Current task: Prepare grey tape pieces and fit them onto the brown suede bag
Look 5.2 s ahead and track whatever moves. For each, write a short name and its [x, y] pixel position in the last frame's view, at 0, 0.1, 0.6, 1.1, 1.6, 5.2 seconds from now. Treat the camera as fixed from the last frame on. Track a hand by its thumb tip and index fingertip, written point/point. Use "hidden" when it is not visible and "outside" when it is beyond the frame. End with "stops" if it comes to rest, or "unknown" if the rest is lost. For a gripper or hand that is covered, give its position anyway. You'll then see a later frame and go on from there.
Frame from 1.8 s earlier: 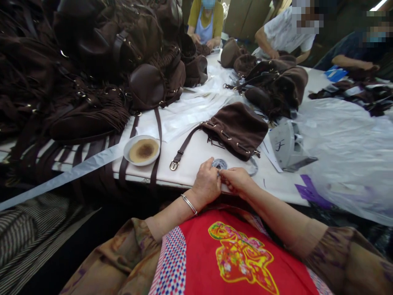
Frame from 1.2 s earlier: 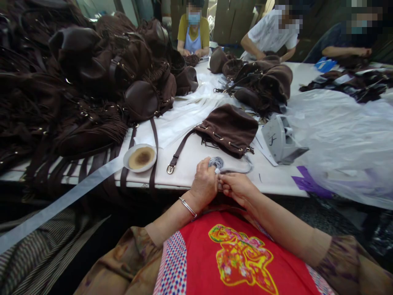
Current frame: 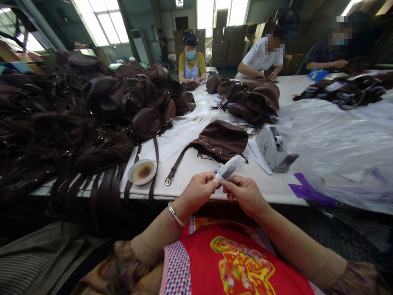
brown suede fringed bag: [222, 140] [222, 140] [222, 140] [222, 140] [216, 133] hidden
coiled grey wrapped strap: [226, 170] [226, 171] [227, 179] [231, 169] stops
left hand: [223, 182]/[222, 187] [224, 182]/[224, 187] [225, 188]/[226, 189] [210, 168]/[209, 161] [190, 155]/[190, 150] unknown
right hand: [221, 181]/[225, 191] [222, 182]/[225, 191] [229, 191]/[227, 196] [238, 170]/[246, 162] [240, 141]/[239, 131] [344, 173]/[349, 175]

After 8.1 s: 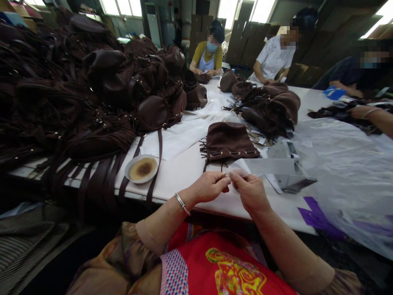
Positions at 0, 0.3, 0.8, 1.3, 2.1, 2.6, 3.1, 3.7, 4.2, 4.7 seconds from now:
translucent plastic sleeve: [261, 166] [254, 162] [252, 158] [235, 185] [223, 216] [222, 213] [213, 194] [209, 183] [214, 190] [212, 182]
left hand: [230, 181]/[228, 189] [222, 181]/[222, 188] [225, 177]/[224, 184] [215, 170]/[214, 174] [203, 181]/[204, 181] [202, 175]/[204, 176] [205, 157]/[204, 160] [210, 160]/[200, 167] [207, 160]/[207, 155] [208, 188]/[204, 190]
right hand: [231, 172]/[231, 180] [238, 166]/[239, 177] [227, 172]/[227, 180] [220, 173]/[218, 169] [217, 180]/[208, 178] [212, 174]/[211, 177] [215, 187]/[215, 187] [212, 195]/[212, 179] [219, 194]/[221, 196] [235, 186]/[227, 190]

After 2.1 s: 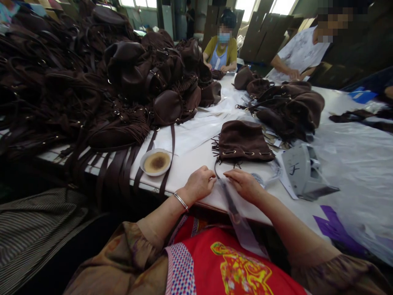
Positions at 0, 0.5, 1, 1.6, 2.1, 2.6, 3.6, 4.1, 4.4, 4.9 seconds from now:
translucent plastic sleeve: [235, 215] [233, 212] [224, 192] [221, 181] [226, 188] [225, 180] [220, 185] stops
left hand: [216, 178]/[216, 179] [214, 172]/[216, 174] [218, 155]/[217, 157] [223, 158]/[212, 164] [220, 157]/[220, 152] [221, 186]/[217, 188] [215, 184]/[217, 183] [217, 185]/[217, 186] [219, 184]/[216, 185] [214, 182]/[220, 185]
right hand: [230, 178]/[221, 176] [225, 172]/[223, 175] [228, 185]/[227, 185] [224, 193]/[224, 178] [233, 193]/[234, 195] [249, 186]/[241, 189] [228, 187]/[222, 185] [230, 184]/[227, 179] [226, 182]/[225, 186] [227, 182]/[225, 184]

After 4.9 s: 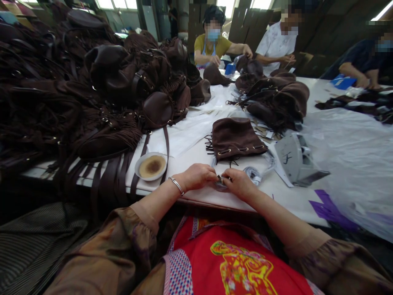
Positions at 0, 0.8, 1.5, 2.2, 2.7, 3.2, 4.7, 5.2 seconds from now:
brown suede fringed bag: [236, 138] [236, 139] [236, 139] [235, 139] [234, 140] [234, 144] [225, 144] [225, 144]
translucent plastic sleeve: [219, 180] [224, 181] [224, 178] [219, 170] [218, 172] [220, 177] [222, 175] [223, 175]
left hand: [211, 180]/[218, 183] [224, 180]/[224, 175] [220, 178]/[217, 179] [219, 177]/[216, 176] [219, 177]/[216, 176] unknown
right hand: [224, 179]/[222, 181] [229, 181]/[224, 180] [228, 179]/[227, 185] [223, 169]/[223, 176] [223, 171]/[219, 168] [220, 183]/[221, 182] unknown

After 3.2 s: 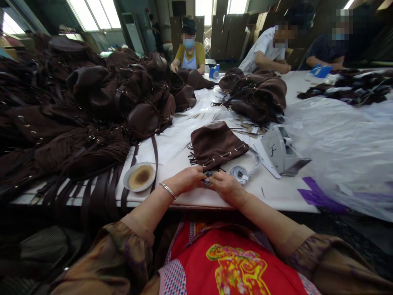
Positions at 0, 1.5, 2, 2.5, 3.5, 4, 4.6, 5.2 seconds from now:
brown suede fringed bag: [216, 145] [208, 146] [208, 146] [210, 147] [213, 145] [212, 146] stops
translucent plastic sleeve: [207, 179] [210, 177] [210, 177] [211, 178] [216, 163] [220, 169] [220, 171] [220, 173]
small brown paper strip: hidden hidden hidden [269, 152] [221, 176] [224, 185] [216, 167] [215, 171]

